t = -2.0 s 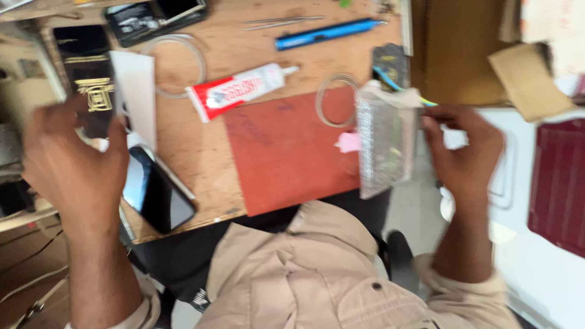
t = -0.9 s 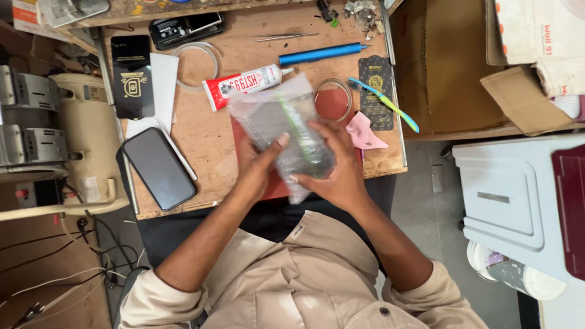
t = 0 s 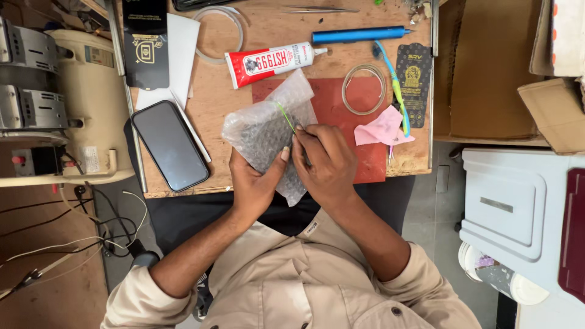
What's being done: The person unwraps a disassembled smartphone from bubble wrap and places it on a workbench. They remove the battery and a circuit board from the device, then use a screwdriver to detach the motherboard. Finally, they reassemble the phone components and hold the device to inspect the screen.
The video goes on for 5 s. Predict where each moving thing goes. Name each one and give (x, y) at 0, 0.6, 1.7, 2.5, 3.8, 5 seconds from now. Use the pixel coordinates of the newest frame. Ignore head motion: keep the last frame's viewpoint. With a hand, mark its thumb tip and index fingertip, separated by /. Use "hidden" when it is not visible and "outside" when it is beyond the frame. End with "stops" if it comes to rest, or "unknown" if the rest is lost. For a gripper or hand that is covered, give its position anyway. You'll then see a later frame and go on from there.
bubble wrap pouch: (270, 135) (260, 124) (309, 139) (288, 134) (303, 126) (303, 131)
green rubber band: (286, 119) (353, 107) (414, 72) stops
blue and green toothbrush: (396, 87) (396, 87) (396, 87) (396, 87) (396, 87) (407, 62)
pink cloth: (381, 130) (381, 130) (381, 130) (381, 130) (395, 104) (415, 21)
left hand: (283, 151)/(269, 131) (263, 153)/(245, 120) (306, 136)/(314, 118) (242, 152)/(220, 112) (297, 171)/(296, 102) (284, 163)/(288, 114)
right hand: (295, 141)/(299, 131) (344, 112)/(341, 107) (354, 137)/(364, 117) (346, 133)/(350, 128) (399, 107)/(398, 98) (402, 74)/(410, 62)

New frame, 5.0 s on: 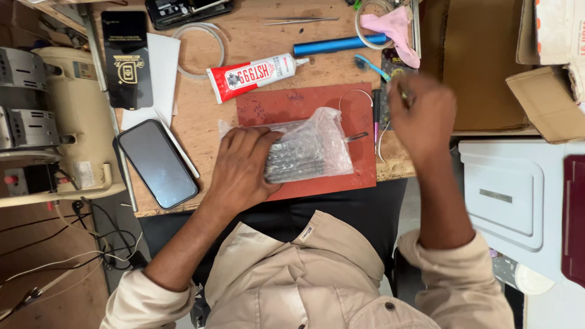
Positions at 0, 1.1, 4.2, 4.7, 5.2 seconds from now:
bubble wrap pouch: (292, 148) (288, 142) (278, 149) stops
right hand: (387, 86)/(393, 74) (400, 145)/(400, 140) unknown

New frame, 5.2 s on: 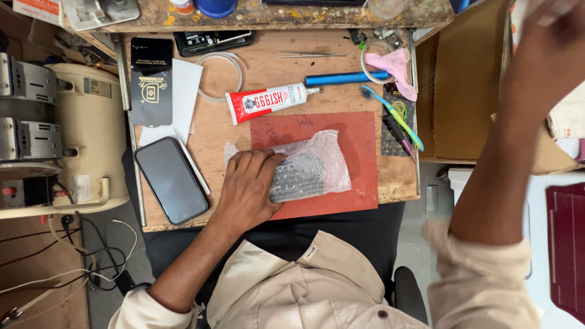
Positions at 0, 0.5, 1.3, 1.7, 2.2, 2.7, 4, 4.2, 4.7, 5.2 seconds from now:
bubble wrap pouch: (292, 167) (307, 177) (312, 170) (307, 167) (301, 166) (300, 176) (303, 181) (303, 179) (301, 177) (297, 181)
black phone case holding small parts: hidden hidden (337, 175) (324, 169) (320, 167) (360, 170) (318, 126) stops
left hand: (278, 198)/(282, 155) (291, 206)/(295, 163) (291, 204)/(288, 149) (296, 206)/(292, 150) (296, 204)/(296, 194) (281, 209)/(278, 205) (286, 214)/(286, 166) (275, 196)/(254, 156) (254, 180)/(242, 160) (248, 180)/(245, 177)
right hand: (521, 18)/(516, 1) (337, 190)/(334, 173) (360, 174)/(357, 172) (347, 165)/(341, 160) (344, 163)/(340, 158) (381, 166)/(378, 158) (354, 121)/(359, 96) (392, 158)/(383, 149) (341, 187)/(336, 166) (320, 197)/(331, 168)

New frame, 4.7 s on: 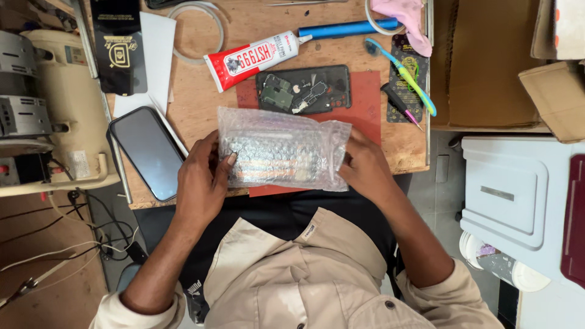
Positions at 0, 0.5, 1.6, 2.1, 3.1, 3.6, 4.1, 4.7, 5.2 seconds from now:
bubble wrap pouch: (283, 150) (280, 154) (255, 132) (129, 255) (286, 154) stops
phone chassis without battery: (274, 159) (275, 161) (440, 127) (441, 124) (297, 161) (290, 158) (289, 155) (200, 145) (195, 152)
blue back cover in plastic sleeve: hidden hidden (424, 94) (427, 88) (289, 136) (286, 136) (289, 147) (293, 160) (412, 85)
left hand: (233, 154)/(219, 132) (226, 154)/(223, 150) (185, 147)/(175, 150) (183, 145)/(185, 141) (235, 157)/(212, 145) (277, 183)/(266, 141) (282, 185)/(277, 139) (215, 171)/(173, 137) (209, 174)/(160, 146)
right hand: (334, 160)/(328, 136) (310, 172)/(321, 138) (480, 141)/(484, 114) (483, 136)/(487, 112) (332, 158)/(328, 132) (350, 143)/(359, 123) (364, 138)/(367, 124) (317, 182)/(315, 141) (435, 124)/(407, 98)

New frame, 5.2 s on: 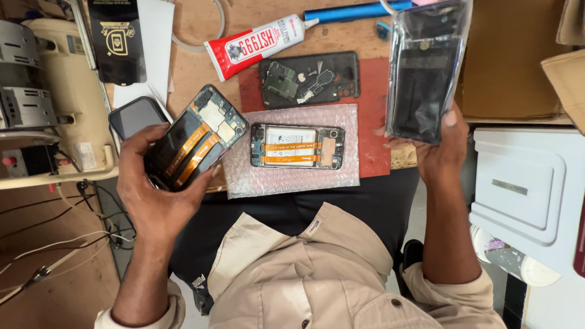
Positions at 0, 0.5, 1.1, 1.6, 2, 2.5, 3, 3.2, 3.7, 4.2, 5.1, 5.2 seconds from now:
phone chassis without battery: (195, 140) (193, 151) (191, 146) (198, 143) (234, 146) (252, 143) stops
blue back cover in plastic sleeve: (426, 71) (371, 36) outside stops
cracked phone with white battery: (297, 147) (297, 147) (297, 147) (299, 143) (352, 146) (348, 145) (327, 124) (301, 118) (255, 129) (266, 137) (323, 129) (329, 133)
left hand: (210, 164)/(159, 133) (208, 175)/(159, 143) (204, 171)/(154, 145) (213, 168)/(165, 141) (241, 173)/(212, 134) (329, 191)/(340, 120) (325, 158)/(345, 104) (318, 153)/(305, 93) (224, 148)/(285, 123) (230, 154)/(295, 123) (339, 161)/(301, 89) (339, 169)/(300, 93)
right hand: (449, 114)/(420, 86) (414, 49)/(410, 22) (319, 127)/(316, 91) (311, 170)/(315, 121) (363, 177)/(368, 123) (362, 173)/(365, 110) (373, 153)/(445, 62) (385, 163)/(391, 124) (356, 166)/(351, 145) (353, 165)/(346, 149) (338, 165)/(336, 136) (338, 159)/(335, 132)

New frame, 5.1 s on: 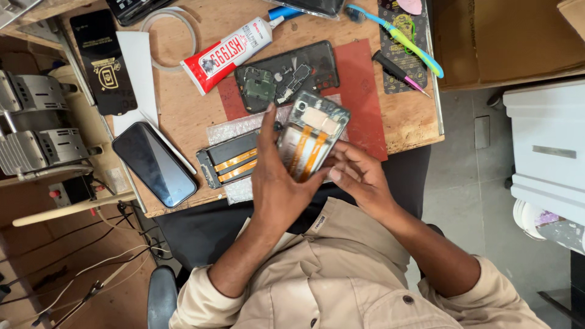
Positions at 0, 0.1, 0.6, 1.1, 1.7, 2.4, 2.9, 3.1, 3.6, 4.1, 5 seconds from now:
cracked phone with white battery: (309, 137) (318, 139) (312, 143) (314, 149) (307, 148) (311, 150) (315, 151) (318, 153) (311, 141) (308, 144) (332, 216)
left hand: (329, 168)/(270, 106) (331, 175)/(275, 108) (282, 143)/(313, 125) (288, 159)/(315, 132) (281, 156)/(310, 130) (282, 158)/(314, 133) (287, 164)/(316, 135) (292, 166)/(318, 137) (299, 145)/(314, 122) (296, 150)/(310, 126) (330, 244)/(342, 217)
right hand: (333, 170)/(328, 140) (333, 163)/(327, 135) (338, 145)/(340, 113) (315, 144)/(314, 134) (333, 135)/(336, 127) (328, 139)/(325, 128) (335, 138)/(339, 127) (308, 162)/(312, 146) (305, 130)/(309, 128) (355, 121)/(338, 114) (351, 115)/(333, 112)

